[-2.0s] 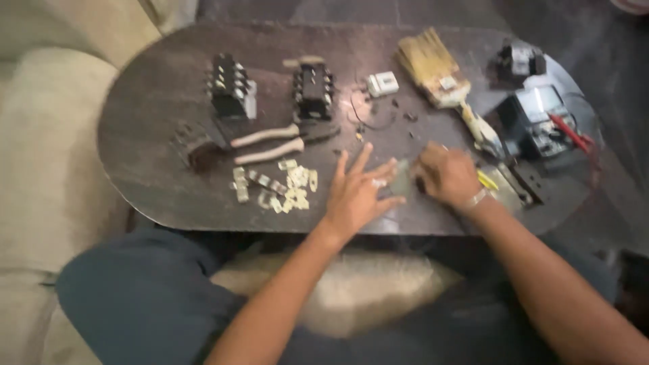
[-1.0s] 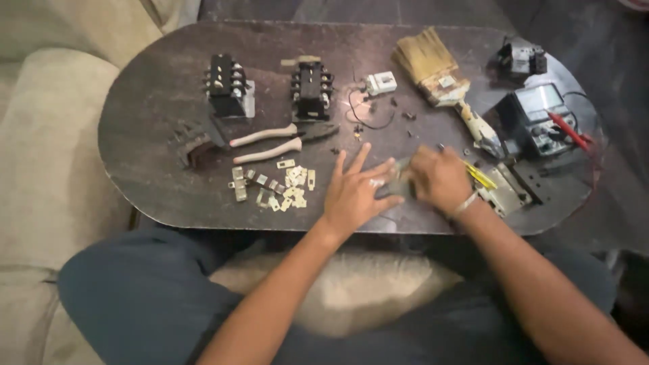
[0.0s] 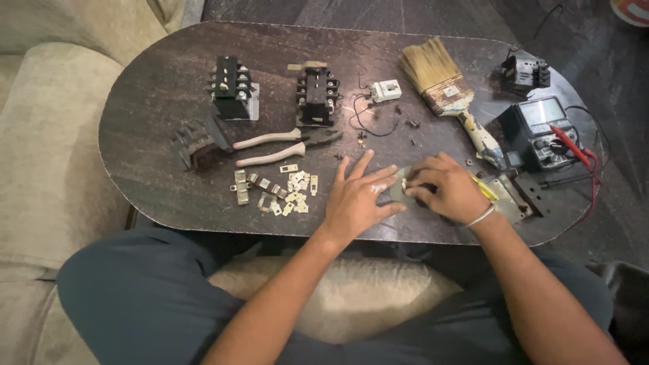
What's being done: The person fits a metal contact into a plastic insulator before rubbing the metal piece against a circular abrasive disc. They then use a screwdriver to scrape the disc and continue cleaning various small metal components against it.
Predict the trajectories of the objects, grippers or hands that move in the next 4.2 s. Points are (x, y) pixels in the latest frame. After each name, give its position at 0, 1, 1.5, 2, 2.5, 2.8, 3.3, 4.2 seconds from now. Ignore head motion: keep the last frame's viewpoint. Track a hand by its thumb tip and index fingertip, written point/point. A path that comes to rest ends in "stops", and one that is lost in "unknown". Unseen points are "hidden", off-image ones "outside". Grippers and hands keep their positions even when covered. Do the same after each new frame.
right hand: (411, 194)/(412, 187) (416, 195)/(412, 191) (423, 192)/(420, 183) (420, 203)/(416, 192) (429, 187)/(425, 176) (426, 191)/(422, 176) (421, 182)/(429, 173) (425, 188)/(430, 178)

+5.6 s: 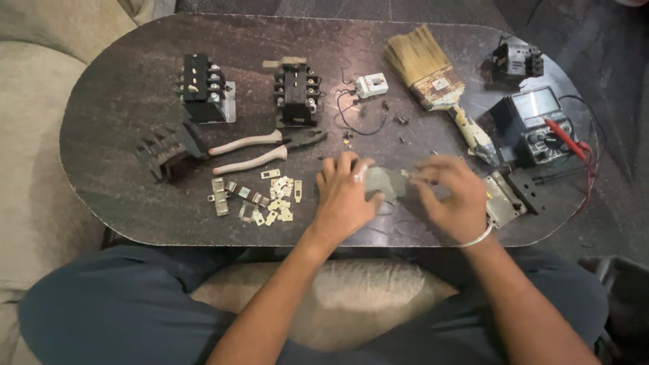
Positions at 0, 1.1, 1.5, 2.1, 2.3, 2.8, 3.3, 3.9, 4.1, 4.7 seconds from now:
round grey-green abrasive disc: (384, 184) (397, 187) (442, 192) (422, 186) (431, 179) (425, 177) (415, 185) (429, 185) (422, 190) (434, 181)
small flat metal contact plate: (407, 174) (390, 174) (385, 168) (392, 178) (393, 178) (401, 185) (403, 181) (403, 181) (401, 180) (407, 184)
left hand: (380, 197)/(371, 164) (382, 177)/(386, 177) (378, 172)/(380, 173) (390, 179)/(393, 175) (383, 177)/(387, 174) (393, 184)/(394, 182) (394, 178)/(394, 174) (396, 180)/(397, 176) (396, 179)/(398, 176) (400, 184)/(402, 179)
right hand: (420, 185)/(420, 177) (394, 203)/(400, 166) (448, 182)/(448, 167) (421, 171)/(435, 157) (430, 165)/(455, 141) (429, 161)/(438, 139) (417, 170)/(425, 153) (435, 165)/(442, 148) (425, 174)/(434, 155) (439, 162)/(445, 145)

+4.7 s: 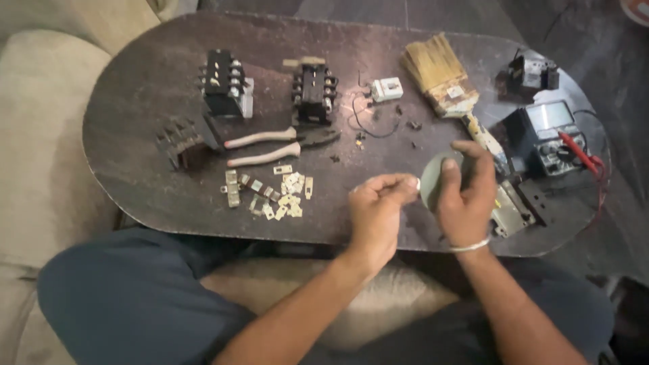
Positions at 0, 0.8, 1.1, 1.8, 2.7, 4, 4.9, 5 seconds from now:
round grey-green abrasive disc: (445, 182) (428, 201) (429, 203) (440, 193) (435, 196) (452, 192) (418, 212) (428, 201)
small flat metal contact plate: (418, 185) (417, 168) (419, 175) (416, 179) (412, 181) (421, 188) (414, 178) (412, 179)
left hand: (411, 185)/(412, 180) (406, 167)/(408, 162) (412, 174)/(413, 169) (409, 176)/(412, 173) (409, 181)/(410, 177) (415, 183)/(417, 181) (405, 178)/(407, 176) (405, 179)/(405, 175)
right hand: (451, 164)/(457, 148) (429, 186)/(445, 164) (436, 186)/(451, 165) (445, 175)/(458, 159) (436, 180)/(448, 157) (447, 169)/(458, 151) (414, 197)/(427, 177) (435, 183)/(449, 168)

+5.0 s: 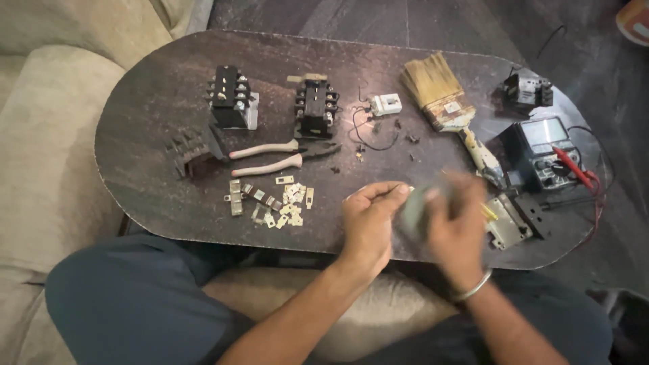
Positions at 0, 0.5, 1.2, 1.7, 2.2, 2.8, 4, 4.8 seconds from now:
round grey-green abrasive disc: (426, 211) (424, 218) (437, 210) (443, 203) (443, 219) (448, 205) (452, 196) (449, 200)
small flat metal contact plate: (411, 189) (415, 188) (415, 194) (415, 195) (420, 200) stops
left hand: (403, 189)/(404, 185) (404, 187)/(408, 185) (411, 195)/(412, 191) (408, 194)/(411, 192) (417, 201)/(418, 200) (414, 198)/(416, 195) (405, 190)/(410, 188) (411, 189)/(416, 186)
right hand: (432, 194)/(446, 179) (427, 205)/(438, 185) (439, 191)/(448, 174) (444, 183)/(458, 168) (433, 204)/(435, 183) (445, 187)/(453, 170) (456, 177)/(469, 163) (443, 188)/(447, 162)

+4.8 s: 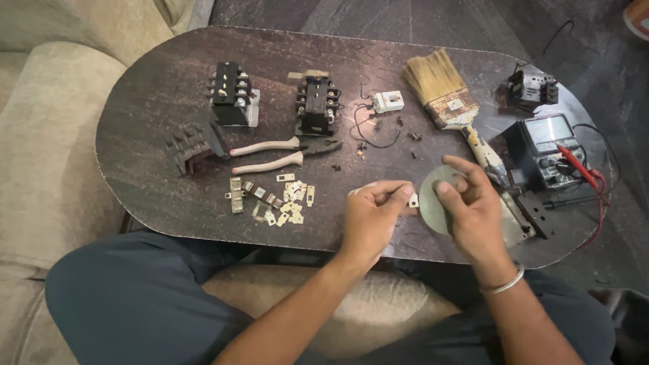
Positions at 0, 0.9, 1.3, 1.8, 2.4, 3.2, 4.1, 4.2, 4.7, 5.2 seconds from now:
round grey-green abrasive disc: (446, 200) (448, 197) (443, 198) (438, 193) (429, 210) (426, 215) (435, 202) (425, 218) (426, 220) (431, 214)
left hand: (408, 189)/(413, 186) (414, 207)/(424, 196) (413, 210)/(418, 196) (408, 206)/(413, 201) (404, 198)/(410, 195) (402, 196)/(409, 193) stops
right hand: (441, 188)/(445, 161) (445, 180)/(462, 160) (438, 182)/(455, 161) (434, 177)/(450, 158) (424, 194)/(438, 173) (418, 200)/(430, 179) (432, 188)/(443, 169) (415, 205)/(424, 181) (416, 206)/(424, 183) (426, 199)/(441, 181)

